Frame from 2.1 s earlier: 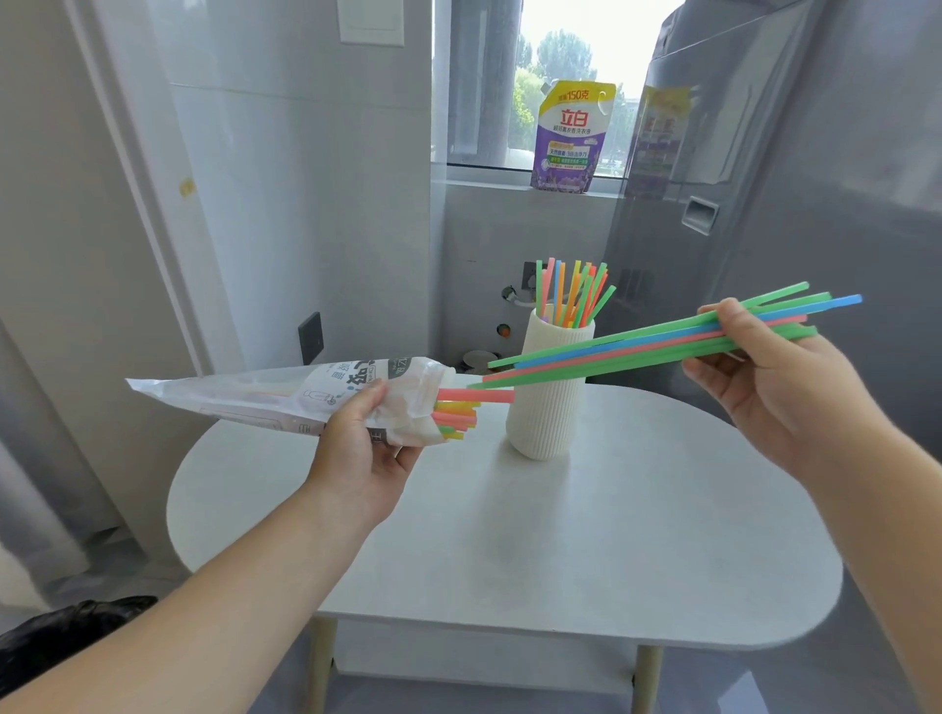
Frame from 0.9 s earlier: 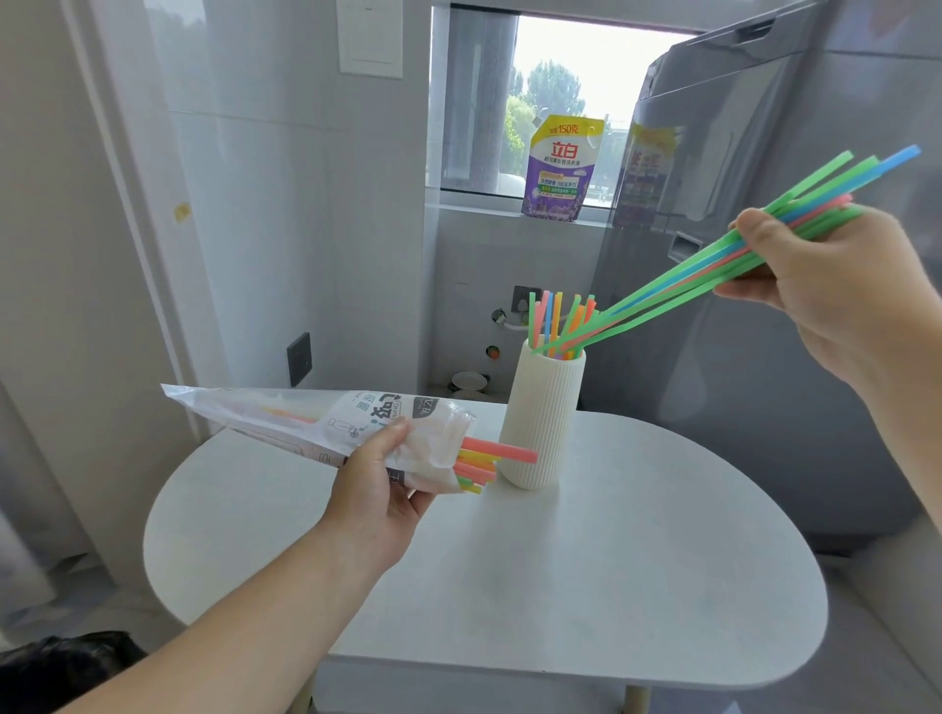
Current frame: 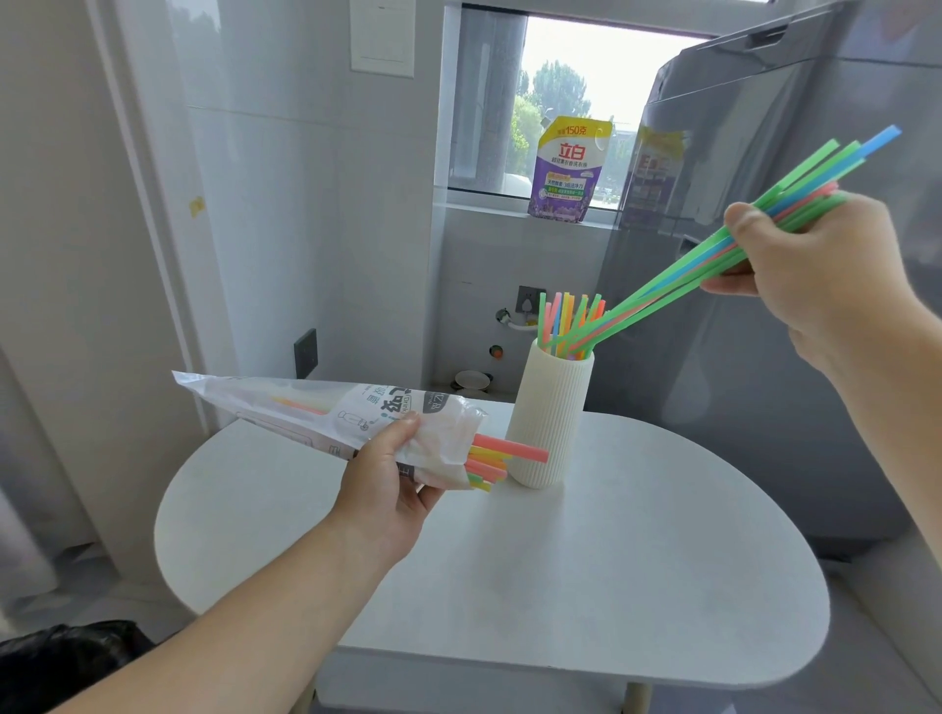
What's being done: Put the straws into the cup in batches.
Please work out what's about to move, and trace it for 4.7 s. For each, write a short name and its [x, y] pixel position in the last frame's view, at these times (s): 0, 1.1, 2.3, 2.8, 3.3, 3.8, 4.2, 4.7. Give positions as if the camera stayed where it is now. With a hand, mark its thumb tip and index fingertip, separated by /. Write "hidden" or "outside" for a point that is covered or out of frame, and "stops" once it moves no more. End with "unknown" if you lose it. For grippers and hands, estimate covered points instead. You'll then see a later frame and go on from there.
clear plastic straw bag: [350, 423] [353, 421] [347, 416] [345, 388] [361, 395] [356, 401] [349, 404] [371, 408]
bunch of green, blue and pink straws: [724, 247] [592, 274] [567, 329] stops
bunch of pink, green and yellow straws: [508, 448] [507, 453] [499, 457] [516, 458] [516, 462] [516, 466] [515, 456] [528, 466]
left hand: [424, 417]/[421, 407] [425, 419]/[417, 405] [425, 417]/[422, 404] [438, 412]/[433, 390] [449, 419]/[448, 402] [444, 419]/[440, 400] [435, 415]/[426, 397] [449, 415]/[439, 398]
right hand: [734, 198]/[747, 215] [575, 248]/[592, 257] [520, 437]/[512, 455] [522, 462]/[516, 458] [513, 467]/[516, 458] [526, 465]/[523, 459] [536, 473]/[523, 460] [554, 489]/[541, 480]

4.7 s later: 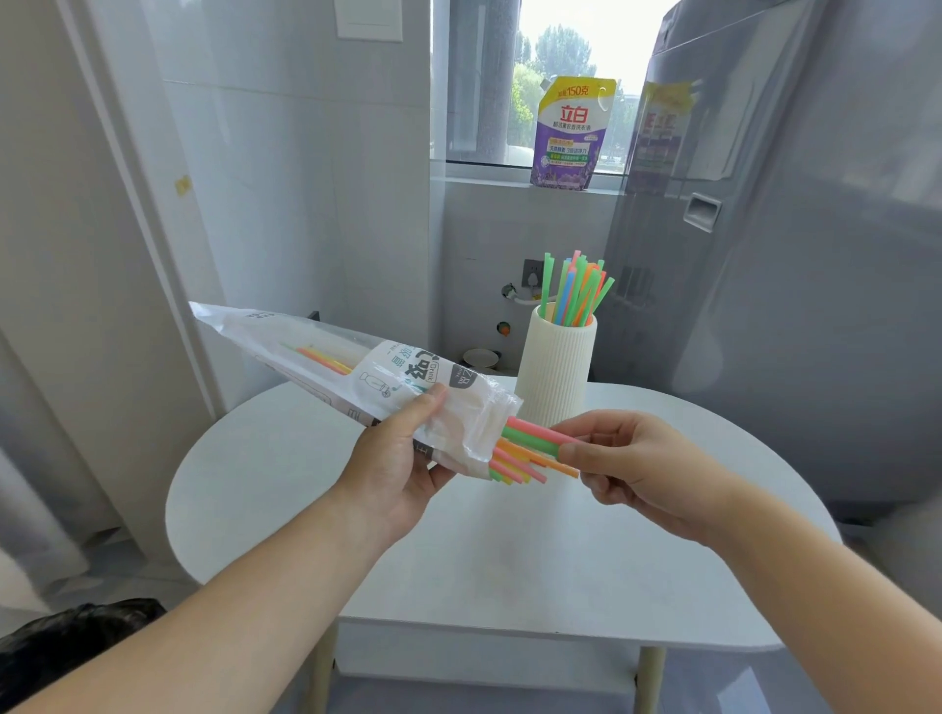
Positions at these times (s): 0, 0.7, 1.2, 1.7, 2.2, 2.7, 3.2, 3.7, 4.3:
clear plastic straw bag: [368, 383] [367, 399] [360, 404] [314, 402] [338, 399] [342, 398] [345, 395] stops
bunch of pink, green and yellow straws: [530, 436] [529, 391] [536, 390] [658, 315] [717, 232] [626, 230] [583, 248] [559, 293] hidden
bunch of orange, yellow and pink straws: hidden hidden hidden [476, 407] [493, 422] [500, 427] stops
left hand: [446, 387]/[437, 371] [448, 392]/[449, 382] [442, 393]/[442, 385] [396, 383]/[389, 377] [419, 389]/[416, 383] [421, 392]/[418, 383] [426, 392]/[421, 383] [427, 392]/[423, 385] [427, 387]/[424, 376]
right hand: [556, 457]/[543, 448] [586, 376]/[561, 372] [610, 364]/[582, 372] [726, 265]/[703, 284] [773, 160]/[751, 188] [638, 172]/[633, 178] [580, 204]/[592, 203] [566, 243]/[562, 224] [526, 370]/[523, 396]

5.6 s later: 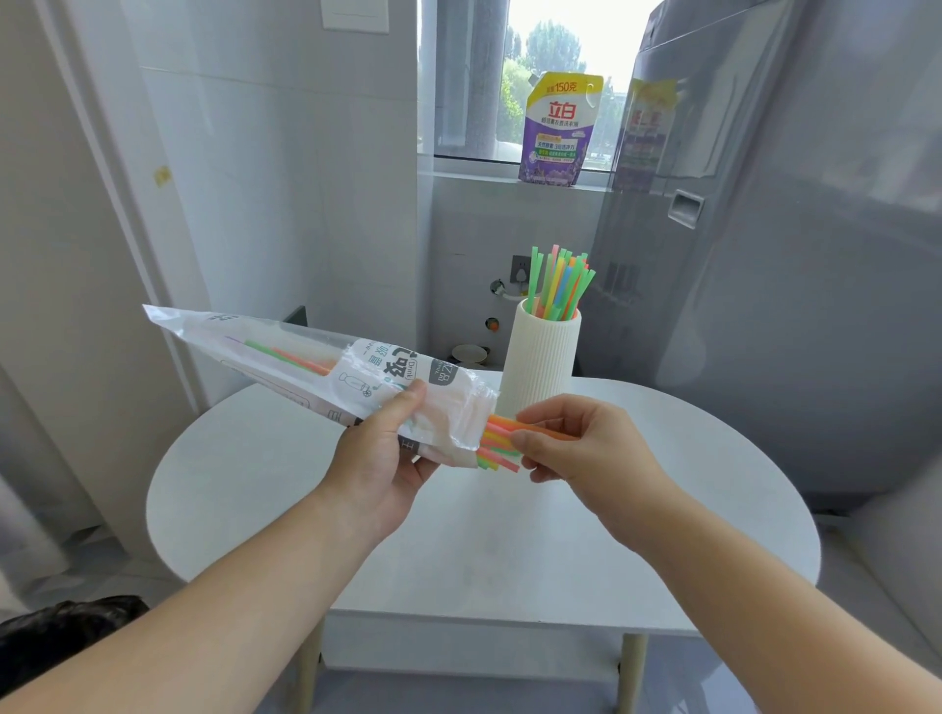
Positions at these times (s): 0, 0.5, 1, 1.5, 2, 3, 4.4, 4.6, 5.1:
clear plastic straw bag: [339, 377] [335, 378] [336, 381] [340, 384] [359, 393] [325, 394] [345, 391] stops
bunch of orange, yellow and pink straws: [503, 430] [507, 417] [511, 404] [510, 405] [530, 390] [662, 311] [622, 229] [597, 235] [545, 282]
bunch of pink straws with green and yellow: hidden hidden hidden hidden hidden [474, 434] [496, 453] stops
left hand: [426, 385]/[421, 370] [423, 382]/[416, 370] [427, 387]/[419, 370] [431, 384]/[425, 369] [445, 384]/[441, 371] [408, 386]/[406, 380] [426, 392]/[420, 377] stops
right hand: [513, 438]/[516, 427] [546, 428]/[545, 420] [570, 389]/[556, 397] [517, 405]/[508, 403] [553, 373]/[537, 380] [685, 284]/[668, 295] [614, 205]/[618, 228] [583, 217]/[592, 243] [536, 242]/[561, 184]

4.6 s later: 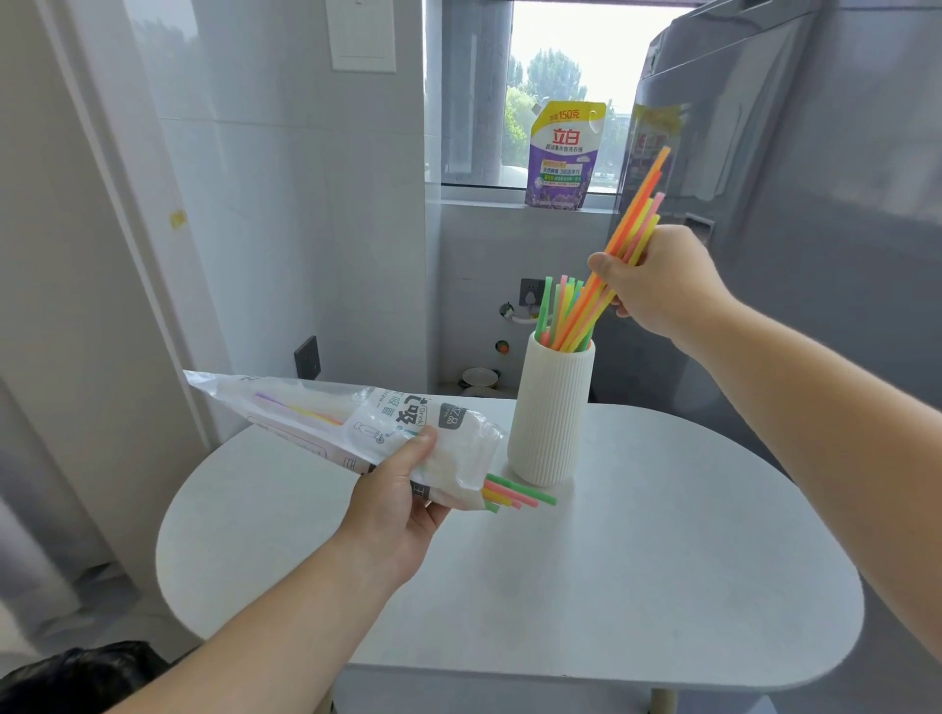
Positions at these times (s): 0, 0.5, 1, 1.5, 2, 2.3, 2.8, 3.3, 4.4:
bunch of orange, yellow and pink straws: [609, 268] [556, 311] stops
bunch of pink straws with green and yellow: [512, 493] [510, 491] [508, 489] [501, 485] [515, 486] [517, 486] [536, 472] [533, 456] [524, 454]
left hand: [439, 431]/[432, 413] [435, 429]/[427, 411] [433, 426]/[423, 409] [439, 426]/[440, 413] [444, 432]/[444, 419] [440, 432]/[440, 423] [446, 434]/[450, 426] [442, 429]/[441, 418] [438, 423]/[435, 414]
right hand: [594, 249]/[604, 274] [547, 274]/[570, 216] [565, 270]/[563, 261] [508, 491]/[511, 487] [531, 495]/[526, 496] [532, 493]/[532, 476] [577, 474]/[574, 468] [595, 451]/[587, 442] [537, 451]/[538, 468]

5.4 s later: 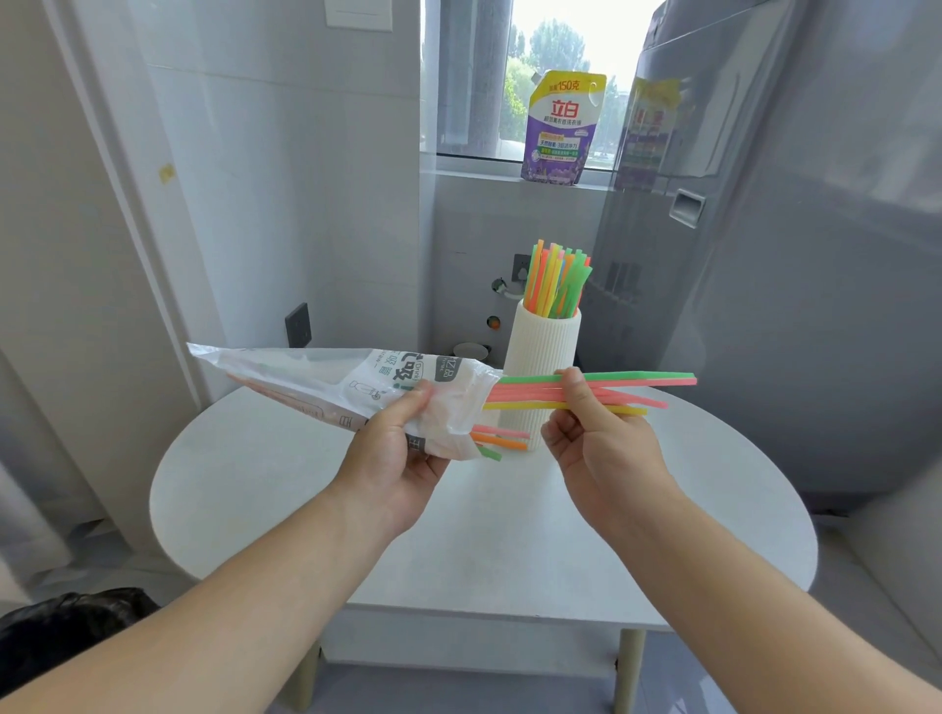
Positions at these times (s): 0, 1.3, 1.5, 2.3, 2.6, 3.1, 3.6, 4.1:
bunch of pink straws with green and yellow: [537, 392] [713, 215] [709, 200] [645, 201] [609, 208] [570, 228] [558, 238] [551, 263]
bunch of orange, pink and green straws: [497, 440] [472, 423] [472, 423] [480, 430] stops
left hand: [438, 382]/[439, 375] [419, 375]/[421, 371] [419, 376]/[416, 369] [425, 379]/[421, 369] stops
right hand: [563, 370]/[553, 383] [720, 182]/[714, 199] [711, 163]/[706, 188] [632, 176]/[632, 197] [596, 184]/[605, 208] [546, 215]/[570, 233] [534, 236]/[564, 253] [542, 201]/[557, 142]

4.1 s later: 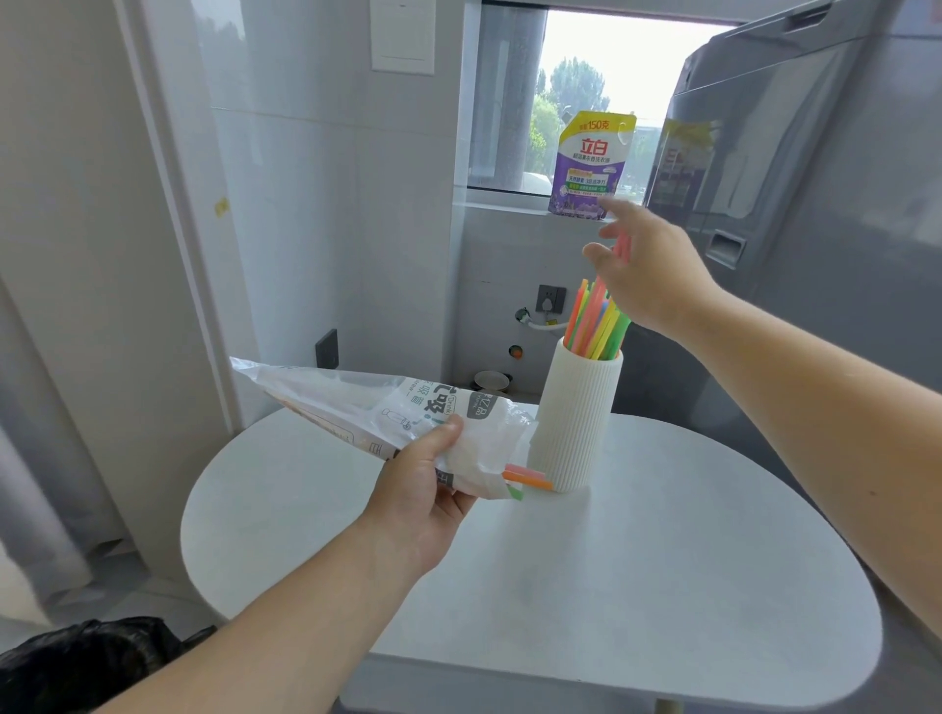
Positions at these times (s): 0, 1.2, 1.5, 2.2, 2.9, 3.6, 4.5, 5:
clear plastic straw bag: [395, 420] [397, 418] [393, 407] [417, 346] [368, 389] [409, 425] [367, 427] [374, 426]
bunch of orange, pink and green straws: [523, 477] [532, 482] [537, 485] [555, 552] [555, 476] [578, 441] [752, 310] [713, 258]
left hand: [468, 420]/[460, 406] [473, 422]/[466, 408] [474, 419]/[466, 401] [517, 439]/[507, 400] [467, 416]/[457, 404] [493, 423]/[489, 418] [438, 408]/[443, 413] [449, 410]/[449, 412]
right hand: [589, 244]/[605, 187] [588, 288]/[605, 244] [612, 339]/[589, 356] [554, 495]/[522, 509] [586, 485]/[584, 488] [590, 438]/[568, 422] [769, 277]/[758, 294] [714, 221]/[715, 229]

